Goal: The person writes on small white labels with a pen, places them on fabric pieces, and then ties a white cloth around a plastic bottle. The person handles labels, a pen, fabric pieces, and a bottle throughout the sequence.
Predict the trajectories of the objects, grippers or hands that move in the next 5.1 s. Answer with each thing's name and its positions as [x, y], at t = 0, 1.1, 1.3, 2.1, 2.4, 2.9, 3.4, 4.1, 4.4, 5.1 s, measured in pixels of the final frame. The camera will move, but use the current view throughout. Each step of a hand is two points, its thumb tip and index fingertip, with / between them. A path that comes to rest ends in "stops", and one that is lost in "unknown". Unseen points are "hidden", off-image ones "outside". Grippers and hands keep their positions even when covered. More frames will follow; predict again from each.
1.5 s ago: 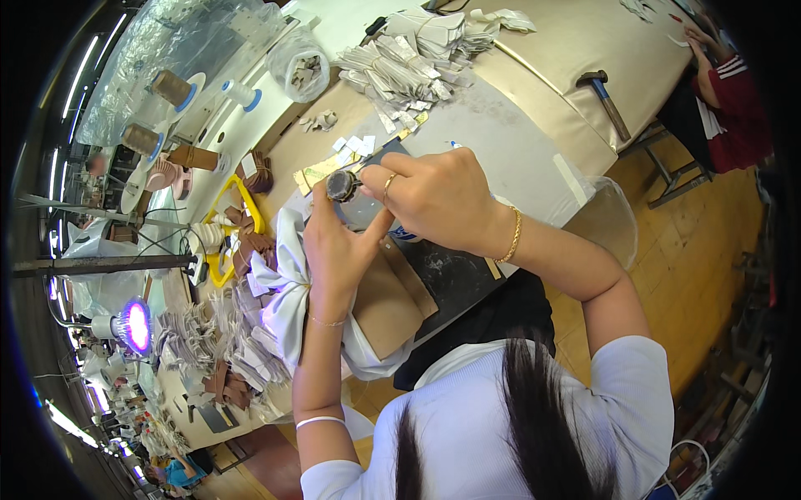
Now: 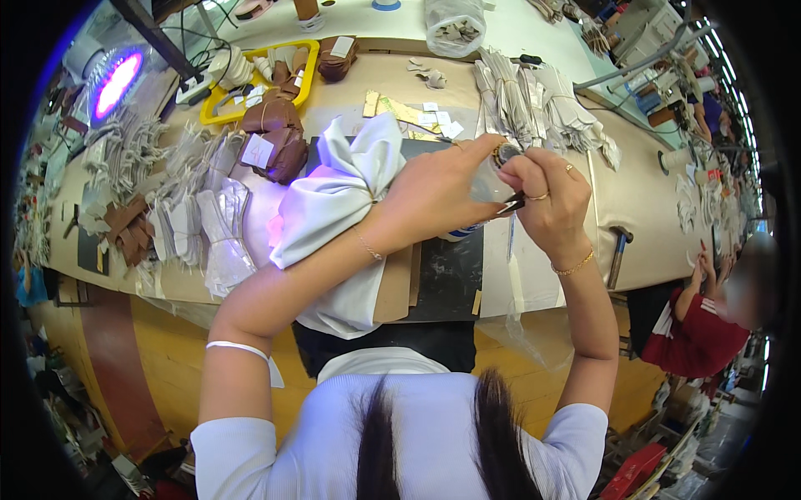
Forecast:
dark thread snips: [512, 204] [523, 178] [527, 174] [543, 192] [528, 190] [510, 165] [508, 167] [522, 188] [510, 178] [506, 170]
stained gray fabric bottle cover: [507, 154] [526, 139] [520, 140] [495, 146] [486, 146] [481, 144] stops
left hand: [502, 211]/[495, 138] [524, 194]/[508, 137] [524, 194]/[510, 140] [501, 196]/[485, 135] [494, 202]/[480, 139] [494, 204]/[486, 143] [486, 203]/[487, 133] stops
right hand: [512, 172]/[510, 167] [544, 173]/[544, 162] [535, 176]/[536, 158] [521, 188]/[537, 163] [512, 189]/[526, 172] [506, 181]/[520, 168] [506, 181]/[516, 170] [517, 202]/[533, 172] [505, 200]/[518, 174] [502, 192]/[512, 172]

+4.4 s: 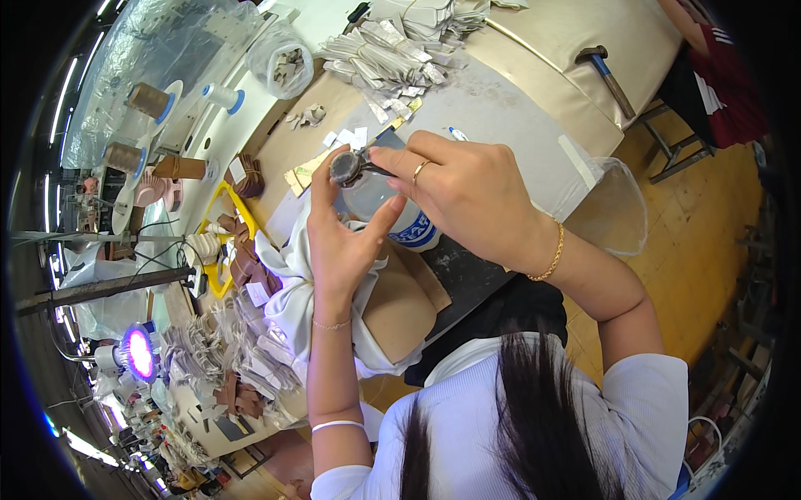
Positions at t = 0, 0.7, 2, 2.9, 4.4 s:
clear plastic bottle with blue label: [383, 204] [383, 203] [388, 209] [394, 235] [399, 227]
dark thread snips: [380, 167] [372, 165] [387, 179] [418, 232] [306, 179]
stained gray fabric bottle cover: [347, 167] [347, 167] [356, 171] [393, 211] [357, 171]
left hand: [403, 199]/[347, 149] [403, 198]/[343, 149] [414, 203]/[350, 150] [421, 241]/[383, 185] [330, 201]/[364, 183]
right hand: [400, 185]/[381, 157] [393, 179]/[380, 158] [405, 186]/[393, 168] [416, 237]/[401, 236] [332, 132]/[348, 140]

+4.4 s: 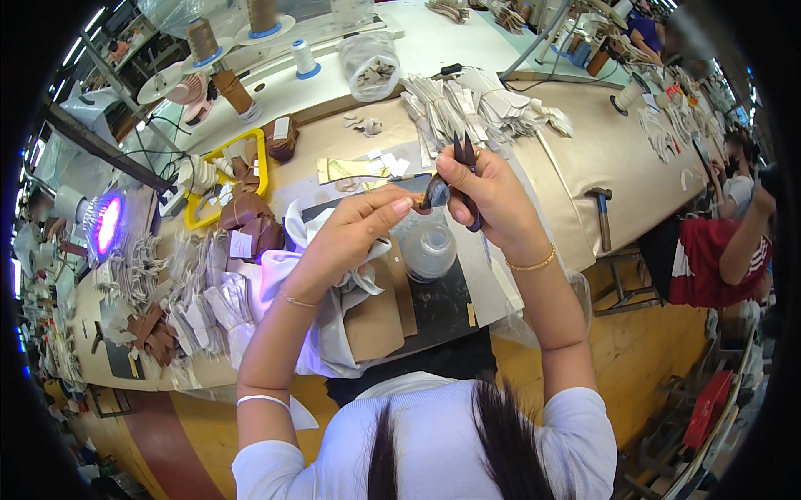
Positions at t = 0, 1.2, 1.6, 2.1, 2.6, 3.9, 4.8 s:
dark thread snips: [467, 179] [556, 269] [520, 241] stops
gathered white cloth: [315, 281] [326, 287] [318, 281] [278, 285] [249, 312] [360, 309] [344, 285]
left hand: [408, 201]/[426, 203] [313, 241]/[305, 174] [315, 267]/[319, 249] [234, 287]/[233, 279] [210, 324]/[199, 316] [377, 364]/[373, 313] [448, 248]/[463, 206]
right hand: [442, 156]/[441, 167] [539, 270]/[550, 254] [530, 228]/[536, 236] [514, 175]/[512, 174] [355, 194]/[356, 189] [430, 345]/[431, 318] [469, 226]/[471, 239]

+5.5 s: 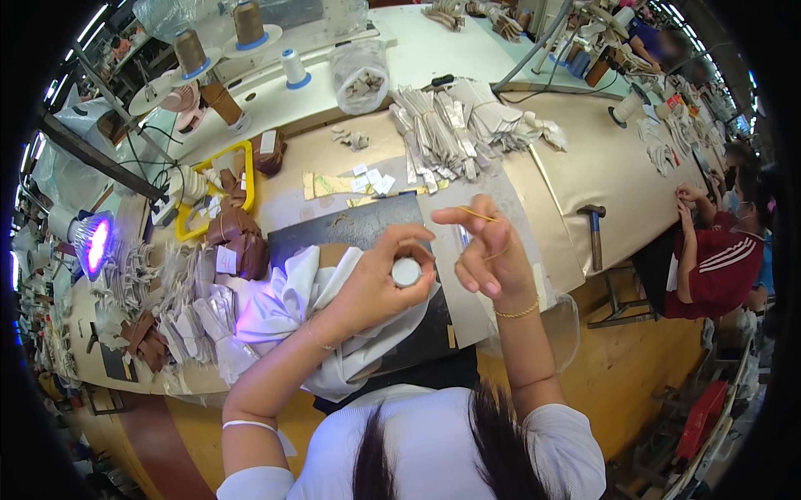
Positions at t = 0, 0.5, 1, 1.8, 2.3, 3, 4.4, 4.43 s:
yellow rubber band: [483, 225] [423, 222] [410, 234] [465, 209] [467, 237] [468, 269] [430, 283] [430, 280]
left hand: [428, 281]/[426, 217] [419, 268]/[385, 186] [418, 268]/[378, 183] [425, 277]/[419, 267] [431, 288]/[424, 253] [438, 282]/[432, 259] [436, 273]/[430, 255] [436, 273]/[431, 256]
right hand: [489, 221]/[472, 217] [463, 271]/[458, 261] [433, 260]/[441, 243] [447, 218]/[440, 210] [400, 285]/[403, 255] [552, 263]/[545, 267] [483, 331]/[482, 331] [493, 320]/[486, 323]

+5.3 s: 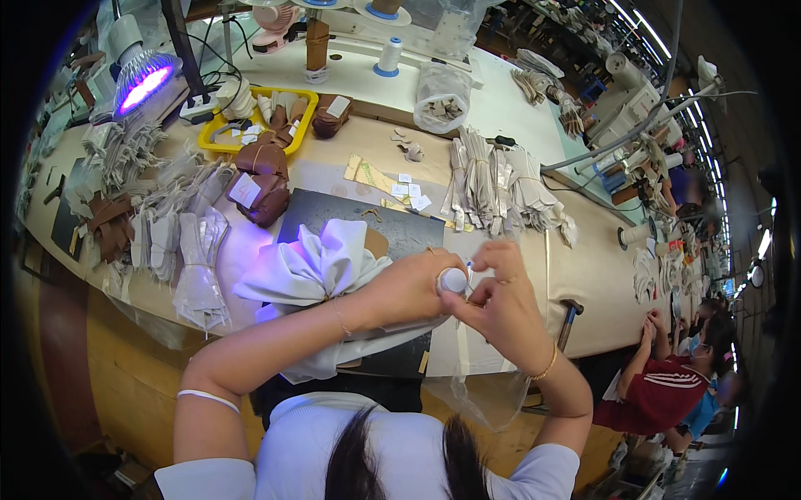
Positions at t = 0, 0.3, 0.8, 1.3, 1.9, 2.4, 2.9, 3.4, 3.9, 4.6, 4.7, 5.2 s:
clear plastic bottle with blue label: [444, 286] [450, 283] [444, 280] [444, 270] [473, 319] [480, 327] [485, 319] [475, 304] hidden hidden hidden hidden
gathered white cloth: [325, 281] [328, 281] [323, 280] [324, 277] [344, 294] [354, 292] [358, 290] [347, 295] [364, 304] [381, 305] [380, 306] [369, 309]
yellow rubber band: [469, 278] [459, 303] [469, 294] [446, 293] [479, 323] [488, 320] [485, 310] hidden hidden hidden hidden hidden
left hand: [456, 305]/[460, 278] [465, 296]/[462, 276] [457, 295]/[455, 273] [453, 282]/[451, 268] [462, 333]/[469, 304] [462, 338]/[469, 307] [466, 333]/[474, 298] [457, 320]/[461, 278] [443, 309]/[467, 269] [432, 297]/[446, 283] [432, 299]/[446, 285] [431, 312]/[461, 289]
right hand: [453, 287]/[466, 269] [457, 324]/[470, 324] [464, 315]/[481, 303] [439, 364]/[467, 337] [504, 319]/[475, 299] [489, 336]/[479, 311] [479, 329]/[486, 307] [487, 312]/[508, 291] [443, 291]/[444, 293] [428, 300]/[450, 306] [426, 301]/[448, 307] [448, 296]/[433, 268]

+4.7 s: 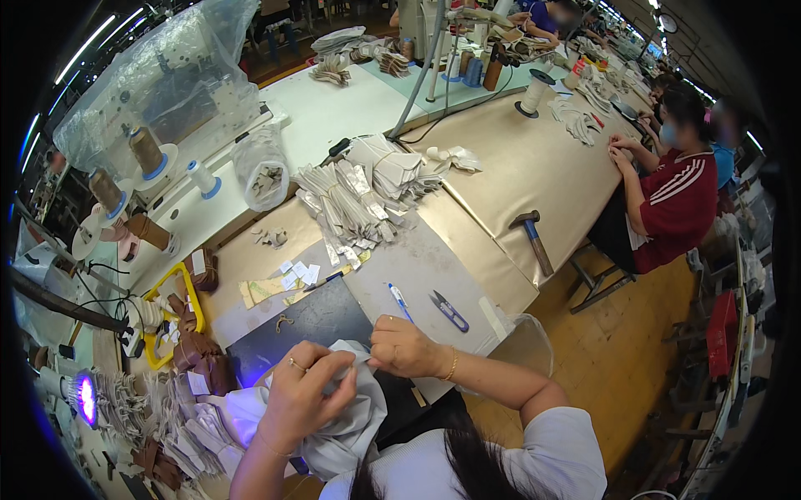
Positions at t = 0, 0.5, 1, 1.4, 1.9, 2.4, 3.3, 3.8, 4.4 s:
dark thread snips: [449, 311] [449, 311] [449, 311] [449, 311] [449, 311] [449, 311] [449, 311] [441, 302] [410, 405]
gathered white cloth: [319, 410] [303, 427] [304, 422] [286, 417] [285, 414] [294, 423] [301, 425] [295, 423] [296, 420]
left hand: [349, 375]/[346, 360] [352, 391]/[349, 364] [350, 396]/[343, 374] [356, 396]/[346, 379] [363, 399]/[352, 377] [358, 410]/[332, 361] [333, 403]/[333, 394] [363, 403]/[331, 399] [369, 402]/[364, 404]
right hand: [363, 365]/[383, 356] [355, 367]/[334, 347] [358, 383]/[340, 365] [367, 354]/[370, 355] [365, 362]/[371, 355] [366, 399]/[352, 362] [355, 396]/[350, 357] [438, 309]/[445, 297] [403, 406]/[385, 380]

